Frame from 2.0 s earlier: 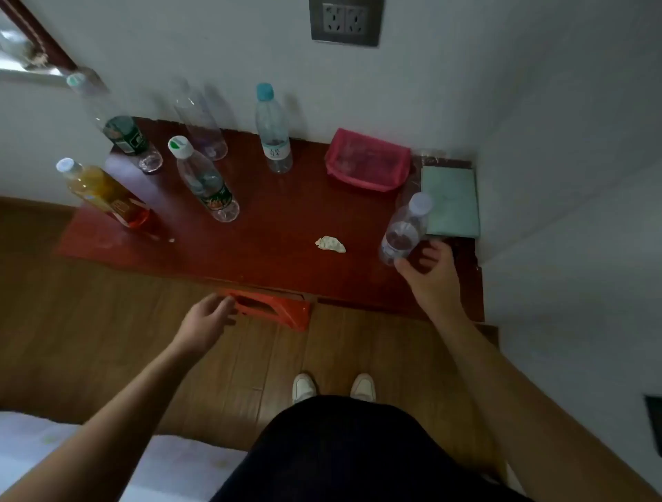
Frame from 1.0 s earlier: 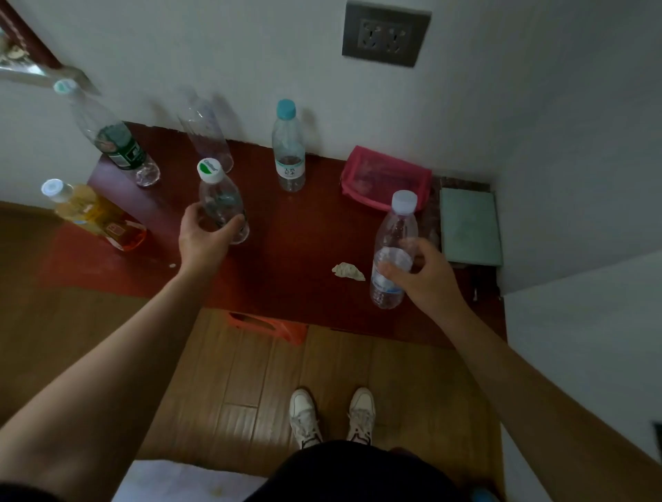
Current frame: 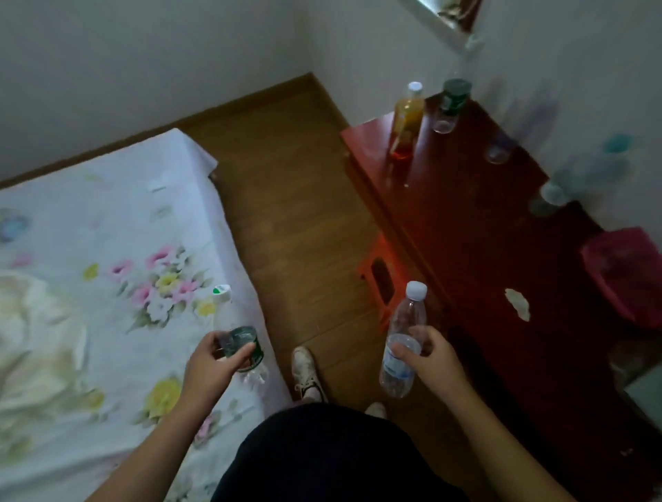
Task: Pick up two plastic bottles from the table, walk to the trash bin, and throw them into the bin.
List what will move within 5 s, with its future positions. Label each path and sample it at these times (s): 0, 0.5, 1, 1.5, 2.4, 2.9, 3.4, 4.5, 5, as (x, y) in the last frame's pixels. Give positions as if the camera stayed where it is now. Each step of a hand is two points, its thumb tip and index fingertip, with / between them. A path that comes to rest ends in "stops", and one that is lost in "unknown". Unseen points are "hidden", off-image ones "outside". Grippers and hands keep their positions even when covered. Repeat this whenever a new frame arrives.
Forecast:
clear bottle with white cap and pale label: (403, 343) (307, 264) (328, 200) (240, 85) (227, 3) outside outside outside outside
small clear bottle with green label: (238, 337) (154, 329) (190, 196) (149, 171) (136, 50) (104, 58) (51, 45) outside outside
left hand: (254, 348)/(238, 343) (168, 328)/(151, 330) (197, 194)/(186, 192) (159, 159)/(144, 163) (139, 30)/(128, 33) (104, 30)/(96, 38) (44, 12)/(36, 25) outside outside
right hand: (392, 345)/(402, 330) (298, 274)/(312, 259) (318, 209)/(334, 202) (234, 96)/(246, 96) (225, 15)/(236, 17) outside outside outside outside

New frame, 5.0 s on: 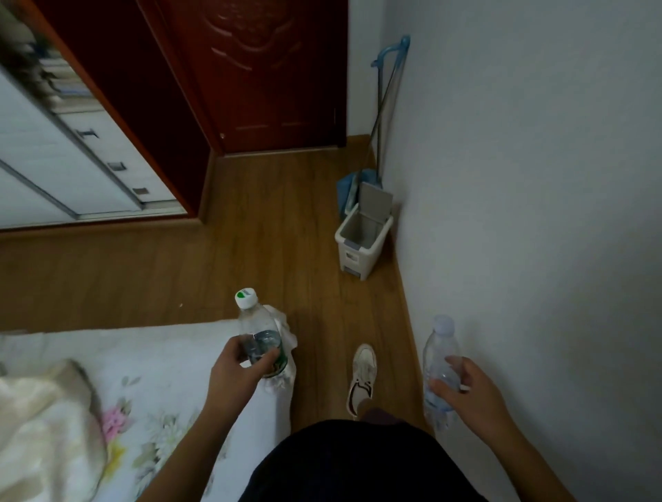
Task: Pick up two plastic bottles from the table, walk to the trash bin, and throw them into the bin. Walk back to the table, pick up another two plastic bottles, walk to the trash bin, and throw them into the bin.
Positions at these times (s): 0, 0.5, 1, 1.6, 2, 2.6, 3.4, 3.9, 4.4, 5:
clear bottle with white cap and pale label: (442, 374) (358, 199) (359, 139) (372, 175) (370, 203) (370, 212) (357, 213) hidden hidden hidden
small clear bottle with green label: (262, 341) (226, 270) (289, 197) (335, 219) (347, 233) (350, 245) (360, 238) (360, 238) (360, 238) hidden
left hand: (276, 353)/(259, 342) (243, 241)/(228, 243) (295, 161)/(286, 160) (344, 187)/(337, 179) (353, 213)/(349, 200) (358, 223)/(352, 216) (326, 223)/(324, 225) (295, 183)/(293, 190) (262, 226)/(266, 238) (346, 473)/(357, 465)
right hand: (427, 385)/(441, 364) (351, 221)/(358, 209) (354, 161)/(365, 160) (365, 193)/(377, 194) (364, 219)/(373, 215) (364, 227)/(375, 225) (374, 244)/(375, 246) (384, 212)/(381, 213) (360, 196)/(360, 200) (294, 293)/(298, 296)

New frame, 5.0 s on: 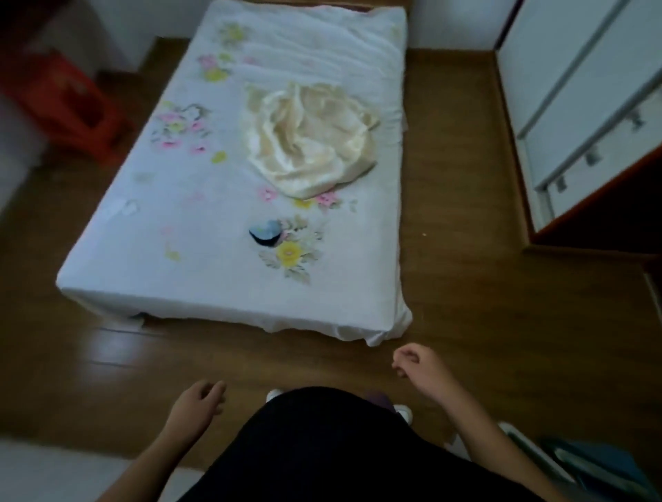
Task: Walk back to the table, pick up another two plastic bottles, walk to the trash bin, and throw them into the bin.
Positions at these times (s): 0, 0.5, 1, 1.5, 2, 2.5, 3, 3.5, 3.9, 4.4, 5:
left hand: (223, 384)/(226, 396) (103, 402)/(112, 413) outside/(3, 453) outside outside outside outside outside outside outside outside
right hand: (395, 357)/(393, 362) (286, 345)/(283, 350) (154, 295)/(156, 300) outside outside outside outside outside outside (25, 39)/(24, 41) (91, 25)/(92, 30)

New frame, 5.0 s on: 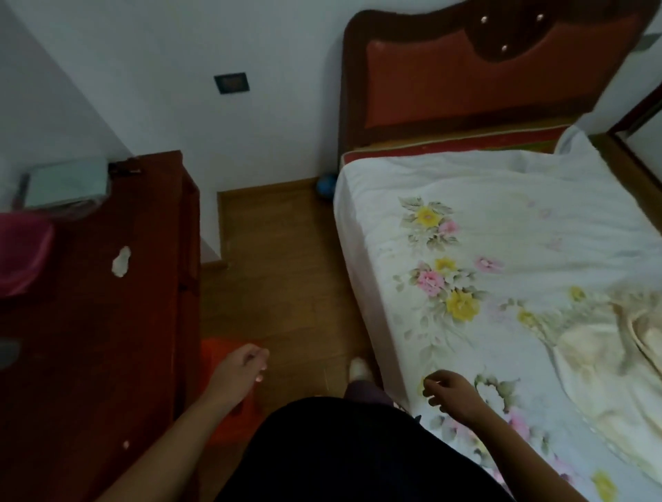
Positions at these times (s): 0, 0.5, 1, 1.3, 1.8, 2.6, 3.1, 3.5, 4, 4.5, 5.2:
left hand: (264, 351)/(268, 365) (203, 404)/(212, 403) outside outside outside outside outside outside outside outside outside
right hand: (428, 389)/(426, 392) (303, 277)/(302, 280) (178, 327)/(181, 331) (153, 348)/(155, 352) (107, 353)/(112, 354) outside outside outside outside outside unknown

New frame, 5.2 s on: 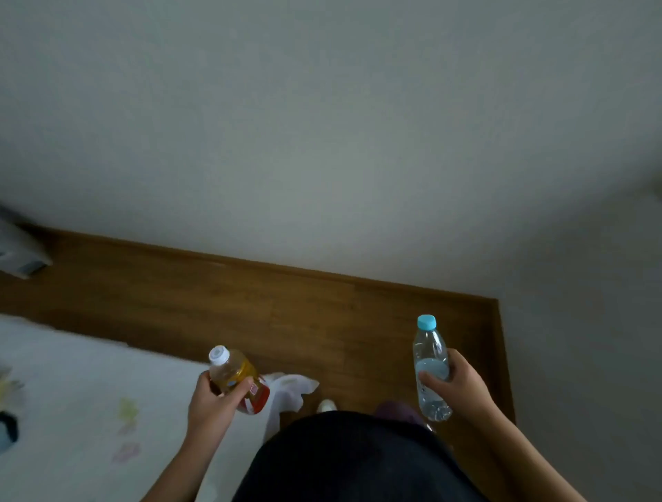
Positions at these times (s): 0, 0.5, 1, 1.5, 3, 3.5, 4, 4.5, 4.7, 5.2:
bottle with yellow and red label: (238, 379) (238, 261) (167, 306) (65, 294) outside outside outside outside outside outside
clear bottle with turquoise cap: (431, 370) (390, 250) (248, 186) (159, 180) outside outside outside outside outside hidden
left hand: (252, 383)/(231, 375) (253, 256)/(228, 252) (173, 282)/(162, 311) (59, 266)/(52, 298) outside outside outside outside outside outside
right hand: (419, 376)/(435, 358) (381, 254)/(392, 246) (245, 193)/(244, 186) (154, 187)/(158, 181) outside outside outside outside outside outside

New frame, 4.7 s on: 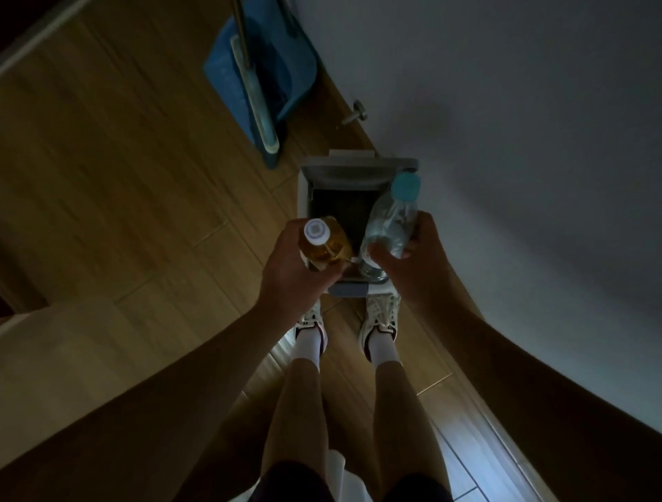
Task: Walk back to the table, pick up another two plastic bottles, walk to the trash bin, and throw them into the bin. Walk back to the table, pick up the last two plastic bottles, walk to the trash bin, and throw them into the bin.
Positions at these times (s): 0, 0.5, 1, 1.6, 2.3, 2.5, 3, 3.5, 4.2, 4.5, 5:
bottle with yellow and red label: (328, 245) (332, 247) (353, 242) (353, 242) hidden hidden hidden hidden hidden hidden hidden
left hand: (345, 271)/(322, 230) (337, 266)/(321, 251) (277, 304)/(273, 308) outside outside outside outside outside outside outside outside
right hand: (369, 247)/(393, 214) (369, 261)/(382, 239) (399, 304)/(403, 298) outside outside outside outside outside outside outside outside

